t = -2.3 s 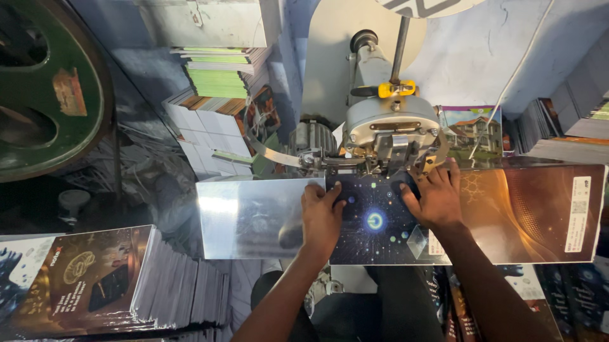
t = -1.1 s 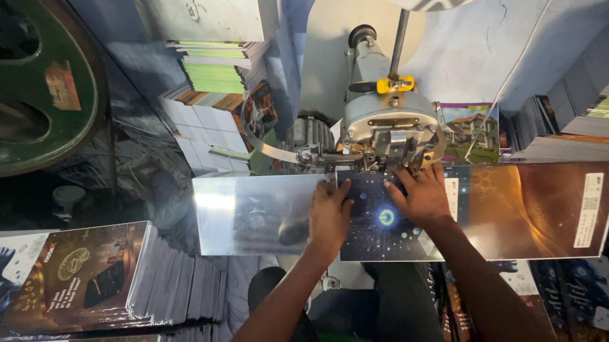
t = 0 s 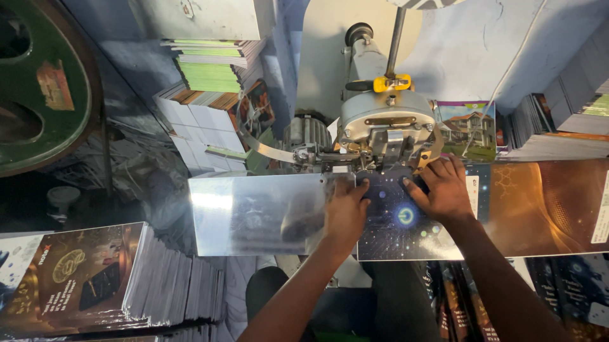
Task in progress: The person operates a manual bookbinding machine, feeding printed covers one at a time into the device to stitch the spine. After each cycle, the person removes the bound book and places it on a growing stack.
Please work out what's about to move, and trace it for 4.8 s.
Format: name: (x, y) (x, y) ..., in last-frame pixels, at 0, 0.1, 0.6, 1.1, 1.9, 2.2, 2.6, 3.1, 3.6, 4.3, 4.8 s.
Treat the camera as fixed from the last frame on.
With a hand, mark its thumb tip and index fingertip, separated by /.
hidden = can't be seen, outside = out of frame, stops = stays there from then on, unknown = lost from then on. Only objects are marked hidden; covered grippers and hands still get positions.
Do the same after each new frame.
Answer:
blue and brown glossy booklet: (491, 209) (493, 210) (499, 211) (499, 209) (508, 212) (531, 221) (585, 247) outside outside (599, 326) (599, 326)
left hand: (366, 203)/(368, 183) (367, 203)/(368, 182) (366, 203)/(366, 182) (367, 202)/(368, 182) (374, 212)/(368, 177) (373, 211)/(368, 176) (372, 212)/(368, 177) (372, 213)/(368, 177) (371, 212)/(367, 176) (373, 212)/(371, 180) (368, 217)/(367, 184)
right hand: (407, 185)/(417, 167) (407, 186)/(417, 169) (407, 186)/(420, 173) (460, 202)/(449, 155) (496, 200)/(494, 164) (522, 207)/(529, 185) (581, 238)/(590, 218) outside (601, 278)/outside (503, 265)/(515, 237) (447, 228)/(462, 200)

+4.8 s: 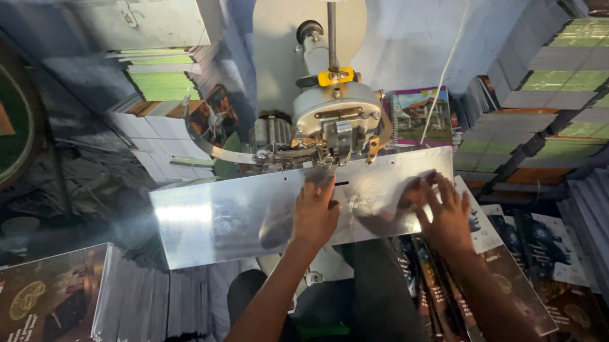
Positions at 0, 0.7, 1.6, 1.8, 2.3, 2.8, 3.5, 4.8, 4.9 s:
blue and brown glossy booklet: (10, 302) (10, 302) (10, 302) (10, 302) (10, 302) (10, 302) outside outside outside
left hand: (338, 208)/(333, 176) (267, 221)/(256, 204) (158, 251)/(138, 234) (134, 263)/(109, 248) (135, 301)/(82, 294) (131, 316)/(86, 301) (109, 334)/(99, 316) (115, 331)/(90, 320) (127, 331)/(105, 317)
right hand: (415, 209)/(425, 180) (339, 208)/(336, 186) (279, 210)/(272, 186) (279, 211)/(271, 186) (277, 212)/(269, 186) (275, 212)/(269, 186) (275, 207)/(267, 182) (114, 284)/(119, 300) (123, 280)/(129, 291)

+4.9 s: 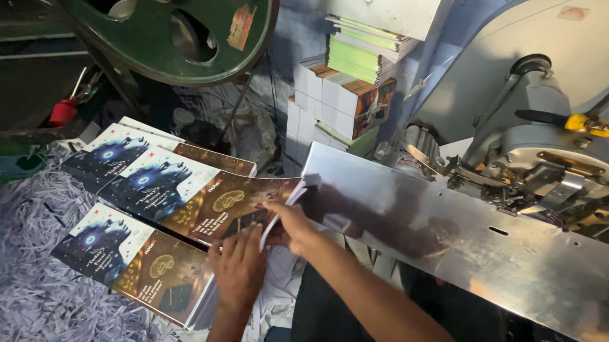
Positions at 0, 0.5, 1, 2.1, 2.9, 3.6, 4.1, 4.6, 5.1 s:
blue and brown glossy booklet: (193, 198) (219, 201) (257, 203) (264, 205) (268, 208) (273, 210) (300, 215) (315, 216) (308, 209)
left hand: (261, 245)/(257, 225) (299, 260)/(288, 238) (300, 182)/(294, 149) (304, 182)/(301, 165) (308, 184)/(308, 166) (310, 185)/(305, 167) (278, 187)/(258, 174) (225, 171)/(212, 158) (177, 213)/(181, 223)
right hand: (267, 202)/(263, 213) (301, 214)/(300, 200) (343, 215)/(336, 193) (352, 211)/(357, 184) (357, 231)/(353, 225) (368, 229)/(363, 225) (413, 243)/(406, 238) (433, 247)/(425, 244) (429, 241)/(421, 237)

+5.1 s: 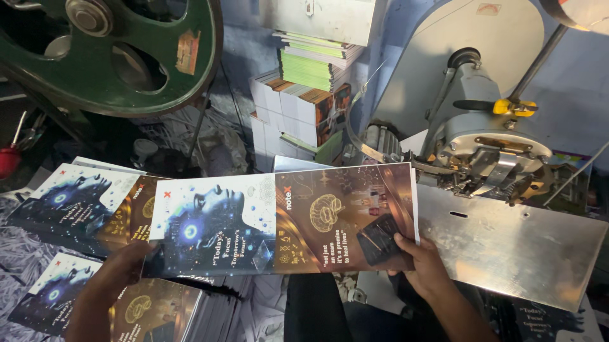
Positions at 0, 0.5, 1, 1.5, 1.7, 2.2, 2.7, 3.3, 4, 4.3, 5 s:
blue and brown glossy booklet: (276, 223) (266, 205) (259, 206) (244, 205) (237, 206) (211, 207) (217, 170) (247, 182) (291, 202) (304, 205) (333, 211)
left hand: (148, 246)/(154, 256) (104, 236)/(96, 213) (89, 189)/(77, 178) (82, 175)/(69, 164) (72, 171)/(58, 157) (49, 150)/(34, 137) (72, 115)/(56, 98) (136, 120)/(130, 110) (205, 147)/(202, 139) (222, 150)/(219, 142) (250, 154)/(247, 147)
right hand: (398, 236)/(392, 233) (397, 222)/(389, 218) (448, 192)/(396, 196) (414, 216)/(414, 231) (407, 225)/(395, 221) (374, 237)/(364, 238) (359, 206)/(347, 204) (371, 197)/(360, 194) (407, 206)/(411, 214) (423, 205)/(427, 215) (457, 212)/(462, 221)

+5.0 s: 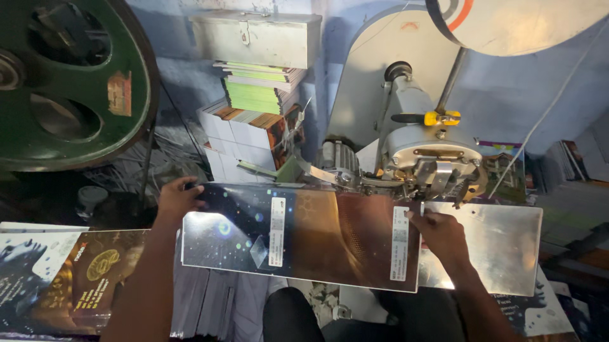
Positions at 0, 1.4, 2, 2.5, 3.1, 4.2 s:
blue and brown glossy booklet: (293, 235) (309, 235) (311, 237) (326, 237) (338, 237) (352, 238)
left hand: (201, 190)/(198, 181) (215, 190)/(214, 181) (217, 191)/(216, 182) (231, 190)/(228, 180) (242, 193)/(238, 181) (254, 195)/(249, 182)
right hand: (409, 216)/(416, 224) (426, 224)/(432, 196) (429, 227)/(435, 199) (446, 226)/(456, 202) (459, 225)/(467, 200) (473, 223)/(481, 196)

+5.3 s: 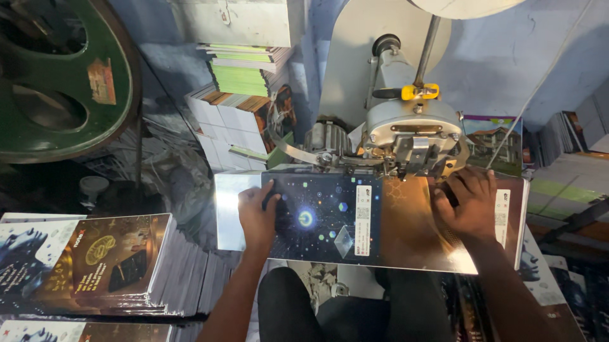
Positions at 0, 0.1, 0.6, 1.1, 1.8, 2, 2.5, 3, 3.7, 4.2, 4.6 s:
blue and brown glossy booklet: (381, 220) (382, 221) (382, 222) (397, 225) (418, 223) (418, 223) (420, 223) (448, 225) (473, 225) (474, 225) (489, 226)
left hand: (277, 197)/(269, 183) (278, 199)/(270, 184) (278, 199)/(272, 184) (293, 203)/(288, 187) (311, 203)/(306, 185) (311, 203)/(306, 185) (314, 203)/(309, 185) (337, 207)/(335, 188) (356, 211)/(356, 188) (357, 210)/(359, 188) (366, 210)/(368, 187)
right hand: (438, 195)/(448, 178) (439, 196)/(449, 178) (439, 195)/(451, 177) (403, 198)/(413, 176) (422, 196)/(437, 186) (422, 196)/(437, 185) (420, 195)/(435, 181) (408, 194)/(422, 173) (431, 195)/(450, 182) (433, 194)/(451, 179) (420, 195)/(423, 174)

